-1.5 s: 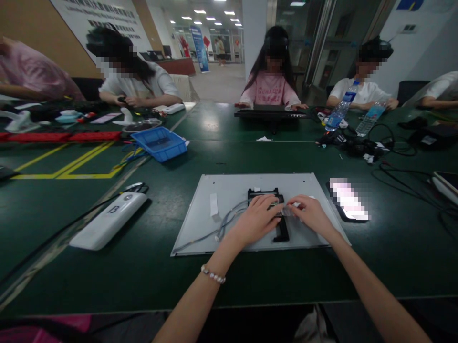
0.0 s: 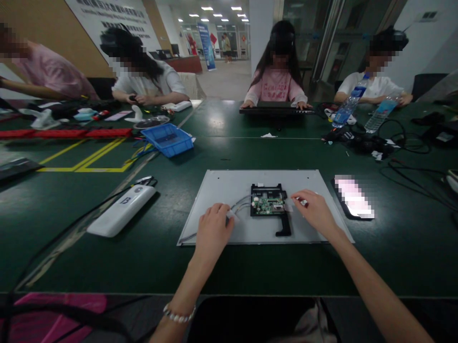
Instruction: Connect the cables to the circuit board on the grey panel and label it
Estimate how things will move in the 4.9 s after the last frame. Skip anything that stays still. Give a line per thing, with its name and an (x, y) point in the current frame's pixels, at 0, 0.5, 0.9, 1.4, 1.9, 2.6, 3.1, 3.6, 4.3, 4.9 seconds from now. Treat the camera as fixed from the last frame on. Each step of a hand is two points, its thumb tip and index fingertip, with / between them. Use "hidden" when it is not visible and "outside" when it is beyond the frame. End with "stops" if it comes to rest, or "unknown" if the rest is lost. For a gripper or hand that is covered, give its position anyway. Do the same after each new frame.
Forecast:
long white tape strip: (231, 216) (234, 220) (235, 220) (225, 208) (219, 201) (212, 200) stops
small white tape square: (260, 185) (260, 185) (260, 185) (260, 185) (260, 185) (260, 185) (260, 185) (260, 185) (260, 185) (284, 185)
left hand: (230, 216)/(231, 212) (233, 220)/(232, 208) (239, 223)/(235, 209) (237, 224)/(241, 221) (219, 204)/(224, 203) (251, 193)/(253, 190) (259, 182)/(259, 186) (287, 178)/(286, 181) (259, 214)/(258, 179) (256, 217)/(256, 180)
right hand: (297, 201)/(291, 201) (297, 202)/(291, 202) (294, 211)/(289, 203) (294, 210)/(286, 208) (293, 210)/(285, 205) (309, 201)/(301, 197) (310, 198)/(301, 196) (312, 197)/(304, 196) (304, 198)/(299, 192) (289, 185)/(287, 184)

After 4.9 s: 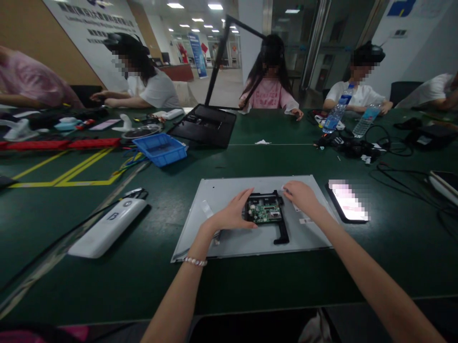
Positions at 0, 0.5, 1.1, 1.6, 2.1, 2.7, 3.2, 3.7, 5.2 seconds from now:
long white tape strip: (207, 210) (207, 210) (207, 210) (207, 210) (207, 210) (207, 210) (207, 210) (207, 210) (217, 213)
short white tape strip: hidden (311, 203) (311, 203) (310, 201) (310, 199) (286, 212) stops
small white tape square: (281, 192) (271, 192) (258, 192) stops
right hand: (286, 191)/(284, 191) (267, 190)/(264, 191) (261, 194)/(258, 192) (304, 201)/(299, 195) (306, 202)/(302, 200) (290, 210)/(286, 209) (290, 210)/(286, 211) (287, 214)/(285, 212) (296, 205)/(291, 207)

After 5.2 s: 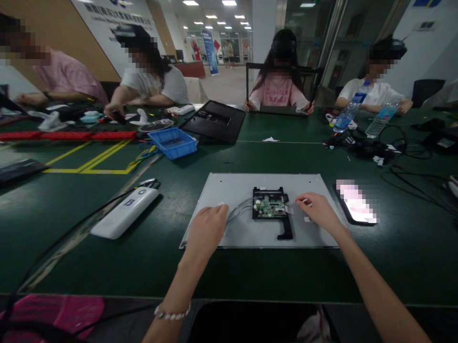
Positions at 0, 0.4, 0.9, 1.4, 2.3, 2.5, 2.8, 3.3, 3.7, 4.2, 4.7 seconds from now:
long white tape strip: (223, 205) (229, 211) (236, 216) (239, 218) (223, 199) stops
short white tape strip: (290, 210) (290, 210) (290, 207) (317, 200) stops
small white tape square: (263, 189) (263, 189) (263, 189) (263, 189) (263, 189) (263, 189) (263, 188) (296, 189) stops
left hand: (223, 215)/(225, 218) (244, 225)/(241, 224) (235, 220)/(236, 217) (243, 221)/(239, 214) (226, 209)/(225, 208) (226, 209)/(226, 206) (225, 210)/(227, 205) (227, 211)/(231, 205) (228, 213)/(231, 206) (228, 217)/(230, 206) (222, 216)/(228, 211)
right hand: (300, 202)/(296, 203) (300, 202)/(296, 204) (293, 212)/(290, 204) (311, 201)/(311, 200) (301, 193)/(297, 189) (279, 193)/(274, 187) (263, 192)/(260, 189) (300, 190)/(293, 189) (310, 199)/(303, 192) (310, 205)/(306, 200) (312, 202)/(309, 199)

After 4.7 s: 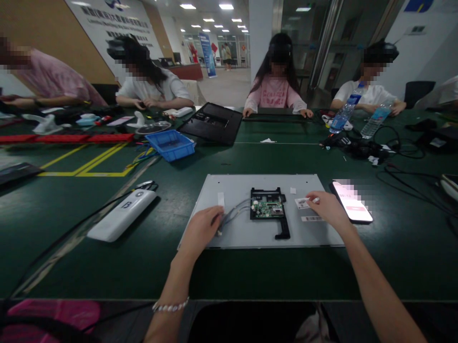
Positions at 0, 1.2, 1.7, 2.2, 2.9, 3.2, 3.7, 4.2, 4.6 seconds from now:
long white tape strip: (221, 201) (229, 212) (231, 214) hidden hidden hidden hidden hidden hidden
left hand: (220, 217)/(226, 212) (232, 219)/(232, 207) (234, 222)/(233, 209) (254, 203)/(253, 190) (256, 194)/(255, 184) stops
right hand: (309, 202)/(307, 199) (311, 207)/(307, 203) (312, 199)/(308, 198) (301, 197)/(297, 191) (302, 195)/(294, 191) (302, 195)/(295, 191) (304, 195)/(298, 191) (312, 198)/(307, 193) (311, 204)/(307, 202)

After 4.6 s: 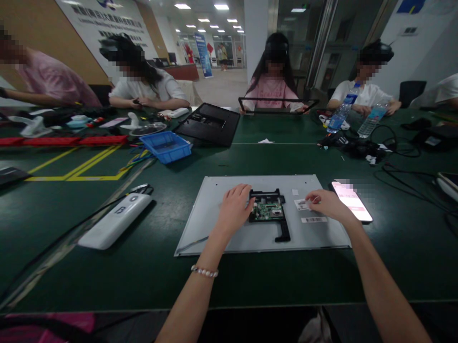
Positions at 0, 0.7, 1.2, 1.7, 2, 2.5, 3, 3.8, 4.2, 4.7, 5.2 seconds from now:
long white tape strip: hidden hidden (228, 217) (228, 217) (228, 217) (228, 217) (229, 218) (225, 211) (223, 211) (220, 208) (220, 208)
right hand: (311, 205)/(307, 203) (311, 197)/(309, 196) (310, 194)/(305, 193) (305, 195)/(300, 192) (298, 198)/(292, 193) (299, 195)/(293, 194) (299, 196)/(293, 195) (298, 197)/(295, 194) (300, 193)/(295, 193) (309, 198)/(302, 192) (303, 200)/(300, 199)

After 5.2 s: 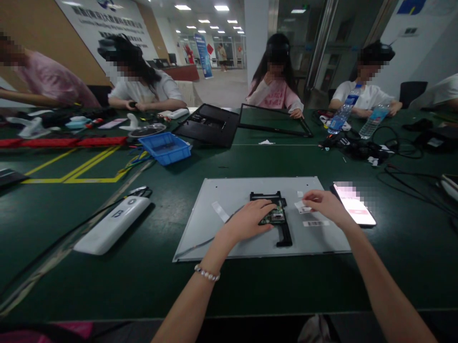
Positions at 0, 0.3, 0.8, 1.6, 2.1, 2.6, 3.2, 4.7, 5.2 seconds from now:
short white tape strip: (306, 205) (289, 214) (289, 215) (289, 213) (289, 212) (289, 214) stops
left hand: (272, 227)/(279, 207) (278, 224)/(285, 208) (284, 227)/(292, 219) (282, 224)/(288, 220) (283, 225)/(290, 220) (283, 227)/(291, 220) (283, 226)/(293, 215) (227, 218)/(228, 216) (223, 215)/(224, 216)
right hand: (305, 204)/(303, 203) (294, 214)/(292, 211) (291, 215)/(291, 213) (292, 214)/(290, 212) (294, 214)/(290, 211) (300, 205)/(296, 201) (304, 197)/(299, 198) stops

